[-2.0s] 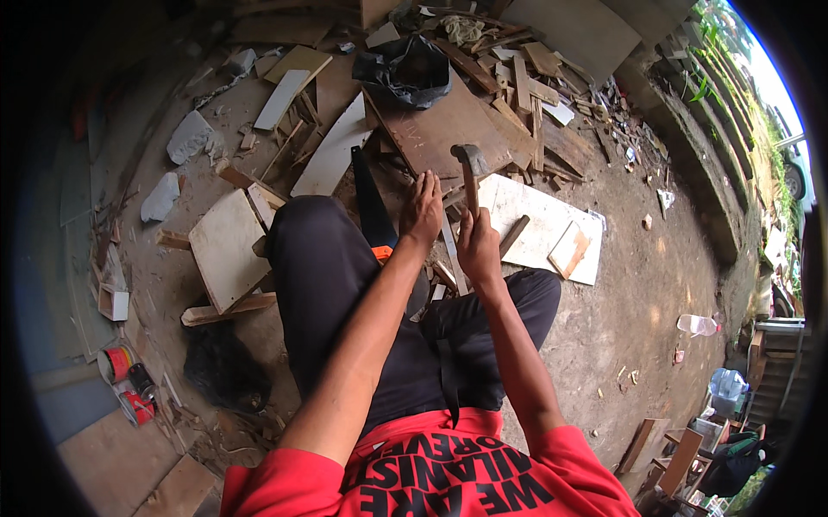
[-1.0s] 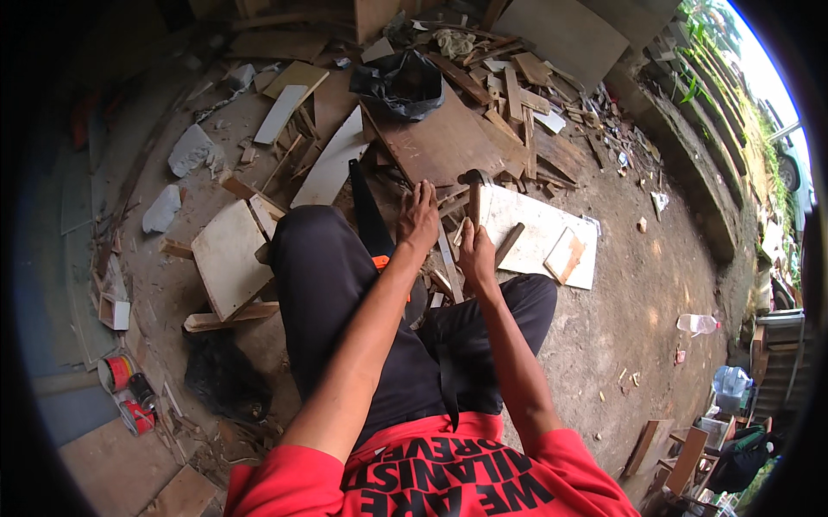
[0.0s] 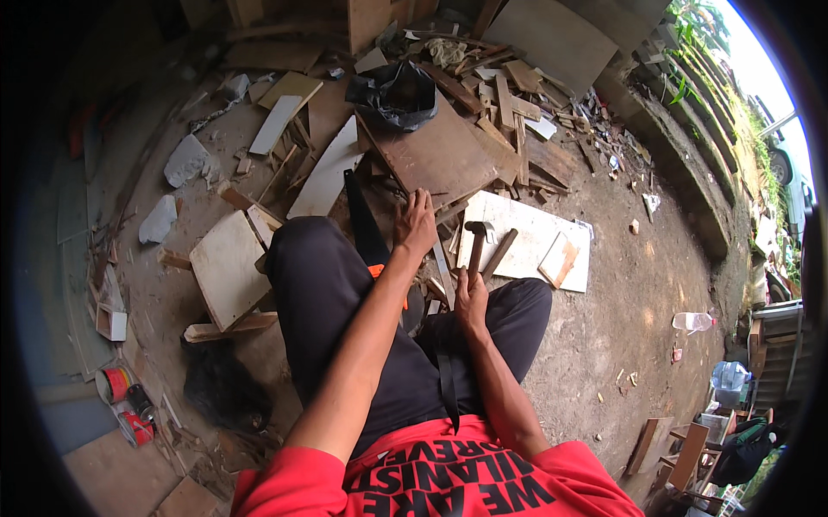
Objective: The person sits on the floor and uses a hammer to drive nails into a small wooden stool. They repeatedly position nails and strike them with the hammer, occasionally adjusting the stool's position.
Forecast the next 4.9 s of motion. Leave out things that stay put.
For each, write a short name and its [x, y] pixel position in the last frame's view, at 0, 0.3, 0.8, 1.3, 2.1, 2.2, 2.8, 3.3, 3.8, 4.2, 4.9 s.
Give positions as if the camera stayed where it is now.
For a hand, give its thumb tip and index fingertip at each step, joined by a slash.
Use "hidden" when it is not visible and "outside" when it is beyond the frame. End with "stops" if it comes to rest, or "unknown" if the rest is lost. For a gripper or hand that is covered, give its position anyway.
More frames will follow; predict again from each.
claw hammer with wooden handle: [476, 252] [475, 233] [455, 206] [469, 229] [473, 200] [462, 215] [466, 213] [455, 211] [468, 200] [466, 215] [465, 208]
right hand: [465, 267]/[462, 278] [471, 253]/[465, 265] [453, 231]/[456, 240] [461, 248]/[459, 261] [466, 228]/[465, 240] [462, 232]/[465, 243] [467, 232]/[463, 249] [459, 228]/[459, 242] [460, 229]/[460, 241] [467, 235]/[464, 251] [460, 235]/[462, 248]

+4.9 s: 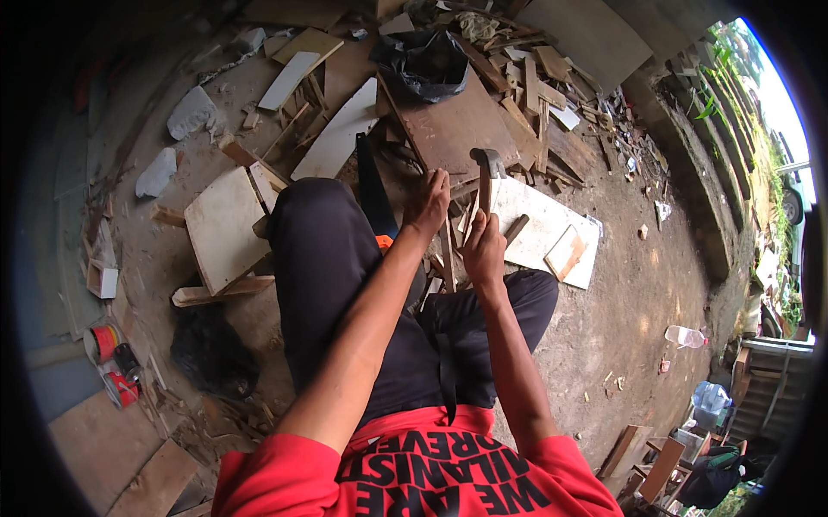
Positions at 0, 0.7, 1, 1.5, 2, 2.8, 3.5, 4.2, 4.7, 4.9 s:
claw hammer with wooden handle: [485, 187] [496, 168] [476, 193] [489, 187] [471, 195] [491, 173] [473, 198] [480, 197] [494, 207] [501, 244]
thin metal nail: [455, 173] [454, 170] [457, 170] [456, 171] [441, 169] [453, 170] [452, 174] [455, 173] [454, 171] [432, 160]
left hand: [442, 190]/[446, 176] [442, 187]/[443, 172] [444, 189]/[444, 169] [444, 188]/[443, 168] [420, 170]/[422, 164] [443, 165]/[435, 170] [442, 169]/[435, 173] [444, 167]/[436, 169] [443, 165]/[436, 166] [433, 158]/[427, 164]
right hand: [476, 215]/[476, 228] [486, 198]/[482, 211] [472, 213]/[471, 225] [473, 209]/[469, 221] [467, 215]/[467, 226] [479, 201]/[474, 214] [466, 215]/[469, 229] [476, 212]/[474, 228] [485, 226]/[476, 241] [491, 256]/[473, 271]

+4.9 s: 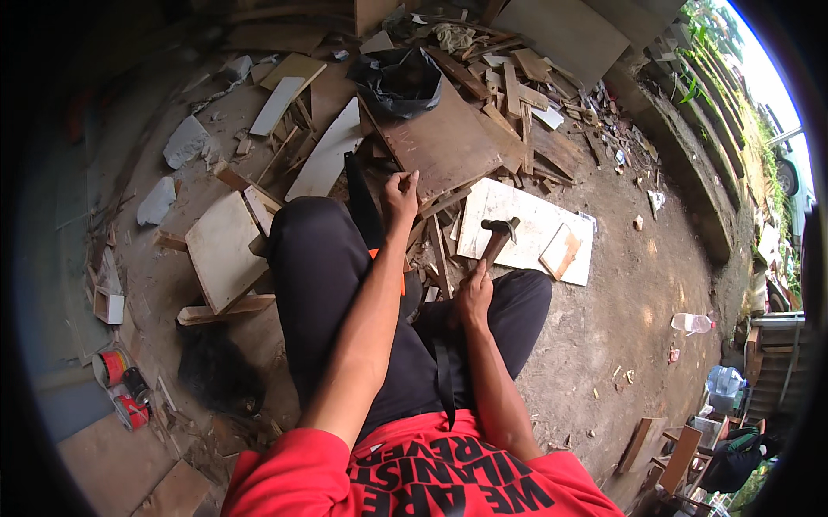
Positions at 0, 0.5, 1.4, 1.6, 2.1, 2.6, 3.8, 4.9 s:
claw hammer with wooden handle: [492, 249] [486, 232] [402, 240] [356, 246] [206, 268] [206, 266] [206, 274] [208, 277]
thin metal nail: [418, 173] [391, 156] [208, 324] [198, 320] [210, 306] [223, 302] [228, 308] [226, 299]
left hand: [418, 172]/[413, 178] [388, 152]/[387, 158] [191, 328]/[194, 321] [194, 320]/[194, 313] [206, 309]/[203, 300] [226, 316]/[208, 313] [243, 300]/[219, 295] [226, 295]/[219, 292]
right hand: [483, 261]/[467, 278] [476, 245]/[461, 261] [390, 253]/[383, 273] [346, 275]/[350, 289] [224, 316]/[230, 297] [223, 293]/[225, 282] [223, 295]/[226, 283] [229, 296]/[230, 286]

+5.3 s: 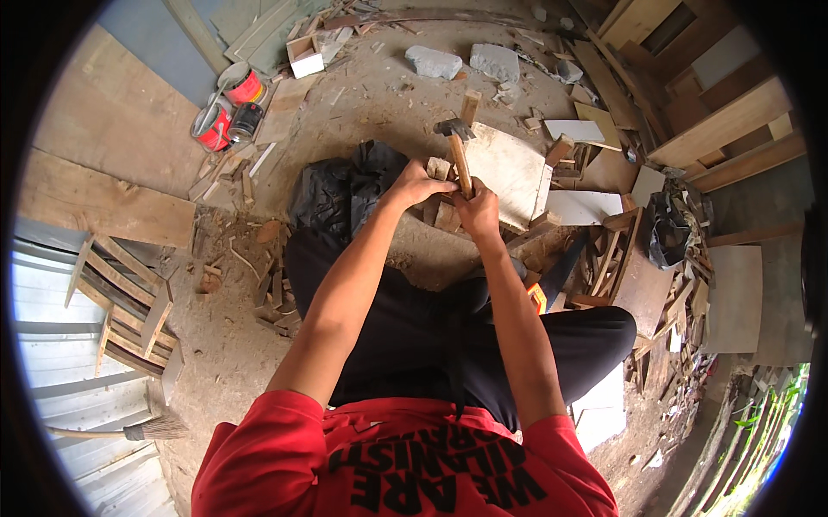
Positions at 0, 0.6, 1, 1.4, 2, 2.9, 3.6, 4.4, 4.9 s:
claw hammer with wooden handle: [461, 160] [490, 182] [488, 190] [484, 198] [482, 196] [478, 197] [484, 188] [483, 188] [485, 205]
left hand: [454, 187]/[449, 180] [457, 192]/[453, 182] [455, 189]/[451, 180] [453, 192]/[452, 181] [453, 191]/[451, 180] [451, 193]/[451, 180] [448, 194]/[450, 183] [443, 208]/[439, 166] [450, 212]/[440, 198]
right hand: [455, 191]/[462, 186] [494, 211]/[503, 218] [491, 222]/[499, 225] [488, 227]/[498, 224] [487, 221]/[497, 222] [483, 225]/[495, 226] [487, 220]/[498, 220] [484, 219]/[495, 225] [488, 231]/[500, 234]

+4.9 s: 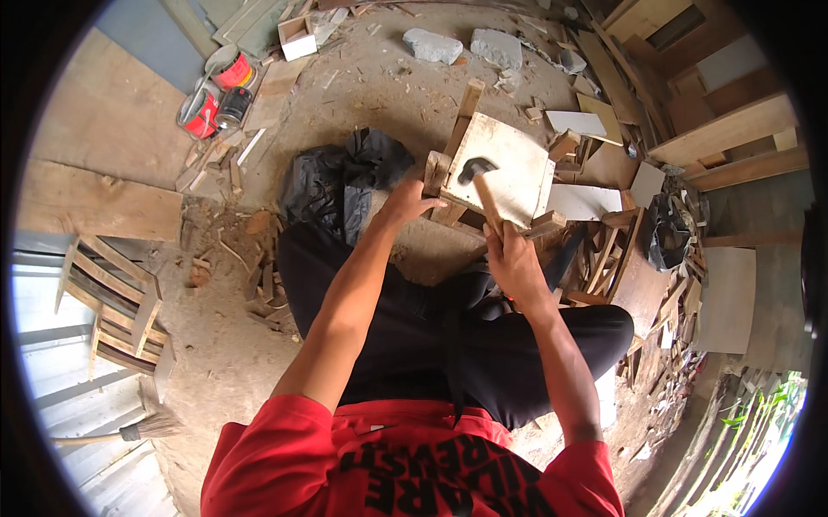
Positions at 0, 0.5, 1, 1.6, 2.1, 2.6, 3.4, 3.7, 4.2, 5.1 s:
claw hammer with wooden handle: [486, 202] [495, 203] [474, 149] [462, 148] [465, 151] [486, 186] [488, 186] [479, 200] [492, 230] [492, 231]
left hand: [447, 204]/[436, 188] [439, 197]/[423, 180] [443, 181]/[428, 151] [440, 184]/[439, 169] [444, 185]/[437, 168] [446, 186]/[439, 169] [444, 190]/[438, 175] [446, 185]/[441, 169] [453, 202]/[445, 183] [463, 208]/[450, 179]
right hand: [490, 229]/[501, 233] [485, 234]/[491, 241] [452, 180]/[461, 175] [451, 179]/[461, 173] [454, 182]/[463, 174] [490, 219]/[498, 215] [486, 231]/[498, 215] [481, 239]/[491, 231] [481, 256]/[479, 261] [481, 262]/[486, 251]

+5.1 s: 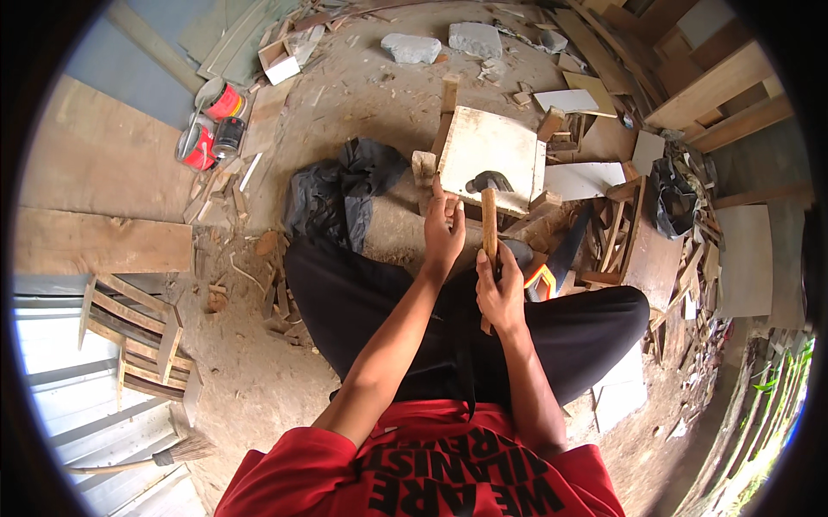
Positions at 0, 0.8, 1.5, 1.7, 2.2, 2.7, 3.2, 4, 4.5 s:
claw hammer with wooden handle: [489, 222] [460, 197] [465, 191] [468, 192] [475, 191] [473, 207] [466, 196] [477, 182] [464, 201]
left hand: [460, 204]/[443, 178] [443, 187]/[439, 176] [445, 189]/[444, 174] [444, 193]/[444, 178] [452, 196]/[443, 178] [463, 203]/[437, 178] [452, 199]/[440, 179] [452, 199]/[443, 180] [434, 191]/[415, 165]
right hand: [481, 255]/[486, 243] [462, 231]/[469, 217] [471, 226]/[478, 213] [470, 228]/[477, 215] [472, 230]/[480, 218] [475, 244]/[480, 232] [475, 226]/[478, 219] [478, 222]/[482, 225] [468, 233]/[476, 237]

